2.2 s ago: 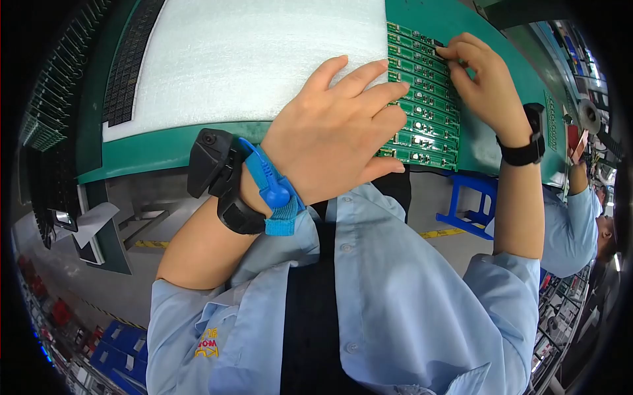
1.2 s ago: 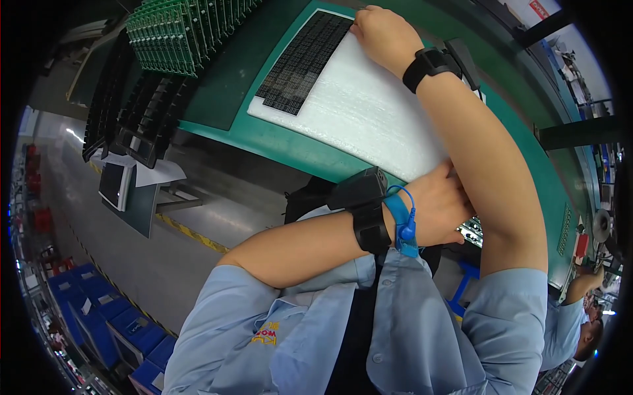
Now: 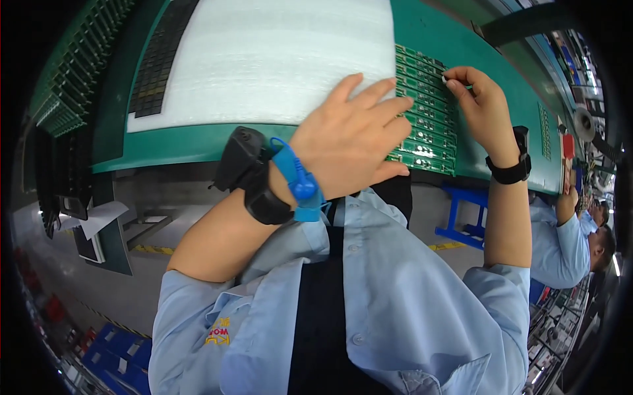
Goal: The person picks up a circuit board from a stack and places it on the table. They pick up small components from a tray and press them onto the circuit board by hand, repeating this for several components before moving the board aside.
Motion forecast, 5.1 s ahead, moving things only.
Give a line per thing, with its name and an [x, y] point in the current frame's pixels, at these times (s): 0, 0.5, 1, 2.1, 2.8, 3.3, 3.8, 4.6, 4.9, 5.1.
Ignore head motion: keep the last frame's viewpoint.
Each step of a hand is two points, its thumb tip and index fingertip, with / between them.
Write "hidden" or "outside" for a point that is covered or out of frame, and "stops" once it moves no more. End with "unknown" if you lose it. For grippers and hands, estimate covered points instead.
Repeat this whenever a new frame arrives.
small black display module: hidden hidden hidden hidden hidden hidden hidden outside outside [410, 16]
right hand: [449, 79]/[447, 70] [443, 82]/[443, 75] [443, 83]/[442, 76] [469, 97]/[448, 72] [449, 75]/[449, 69] [453, 81]/[450, 75] [461, 65]/[451, 58] outside outside [416, 22]/[407, 13]

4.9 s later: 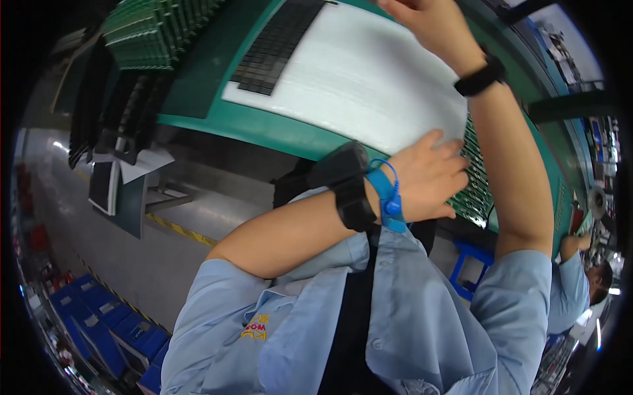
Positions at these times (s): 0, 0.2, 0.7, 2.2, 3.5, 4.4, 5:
small black display module: [418, 42] [483, 92] [487, 155] hidden [487, 156] stops
small black display module: hidden hidden hidden [331, 1] [479, 160] stops
left hand: [445, 213]/[456, 179] [447, 216]/[459, 185] [438, 211]/[451, 180] [452, 212]/[467, 172] [435, 207]/[450, 179] unknown
right hand: [394, 8]/[391, 9] [485, 97]/[480, 88] [488, 161]/[488, 152] outside/[338, 0] [484, 167]/[484, 158] [483, 168]/[484, 159] [513, 164]/[512, 152]

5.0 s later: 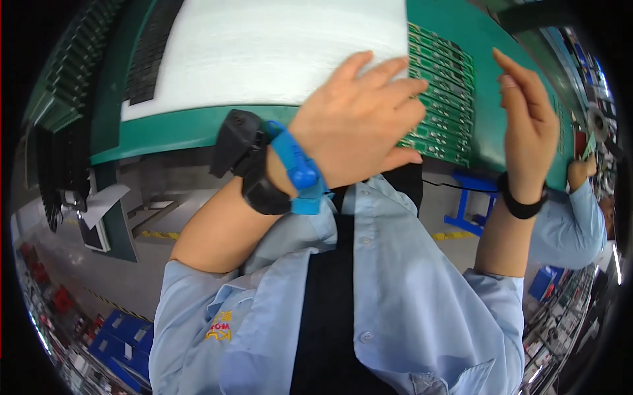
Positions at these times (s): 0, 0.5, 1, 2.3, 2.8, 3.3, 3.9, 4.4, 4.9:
small black display module: hidden hidden hidden [468, 58] [462, 98] stops
left hand: [409, 155]/[416, 113] [427, 152]/[436, 105] [431, 145]/[444, 101] [417, 153]/[421, 111] [413, 152]/[421, 112] unknown
right hand: [499, 82]/[494, 67] [179, 65]/[180, 46] [168, 86]/[170, 80] [473, 64]/[471, 56] [466, 105]/[468, 98] [466, 104]/[465, 94] [466, 103]/[466, 94] [461, 105]/[462, 97] [462, 106]/[466, 100]

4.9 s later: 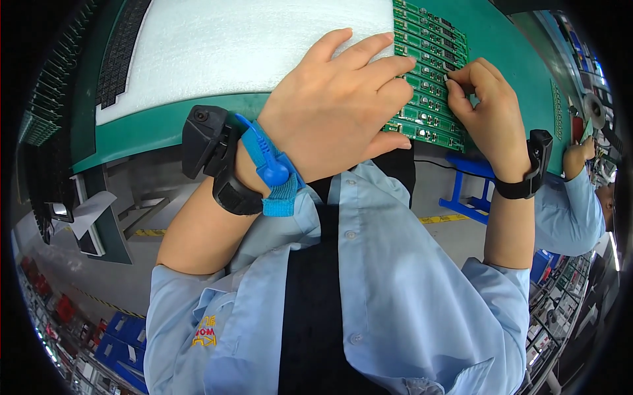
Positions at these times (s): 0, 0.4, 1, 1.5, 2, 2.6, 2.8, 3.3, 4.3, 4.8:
left hand: [399, 140]/[398, 95] [395, 138]/[396, 94] [397, 139]/[396, 93] [394, 138]/[393, 93] [402, 135]/[408, 91] [415, 132]/[429, 78] [414, 133]/[422, 80] [411, 133]/[418, 84] [399, 132]/[412, 88] [395, 134]/[403, 91]
right hand: [452, 83]/[457, 77] [454, 82]/[458, 77] [453, 82]/[459, 77] [451, 85]/[456, 80] [484, 80]/[477, 68] [145, 73]/[143, 55] [134, 88]/[135, 71] [136, 76]/[140, 72] [463, 96]/[463, 85] [455, 98]/[455, 87]

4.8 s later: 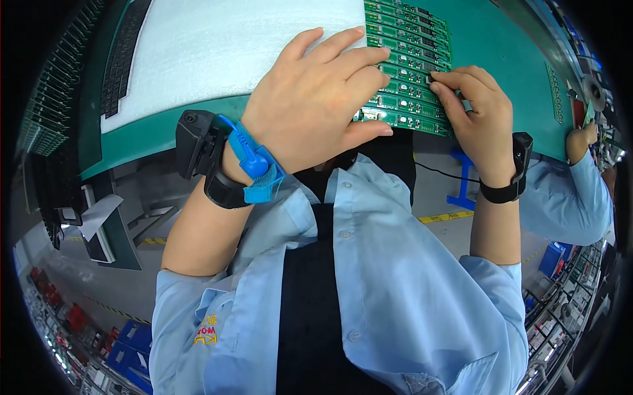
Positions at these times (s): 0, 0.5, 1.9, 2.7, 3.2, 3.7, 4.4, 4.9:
small black display module: [432, 79] [429, 77] [431, 82] [457, 76] [433, 79] [435, 78] [434, 79] [430, 80]
right hand: [437, 86]/[436, 74] [435, 84]/[435, 76] [438, 82]/[439, 78] [462, 76]/[453, 57] [441, 82]/[437, 71] [438, 84]/[439, 71] [438, 86]/[439, 75] [435, 87]/[436, 77]

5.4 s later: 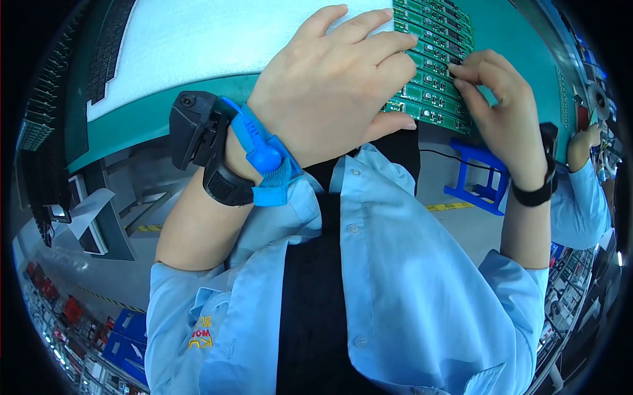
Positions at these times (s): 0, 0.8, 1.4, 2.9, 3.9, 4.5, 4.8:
small black display module: [454, 73] hidden hidden hidden [467, 73] stops
small black display module: hidden hidden hidden [464, 66] [446, 78] [451, 80] [456, 82]
right hand: [459, 82]/[455, 67] [479, 56]/[477, 36] [480, 58]/[475, 42] [476, 84]/[485, 55] [454, 86]/[452, 72] [458, 87]/[459, 76] [468, 93]/[461, 80]

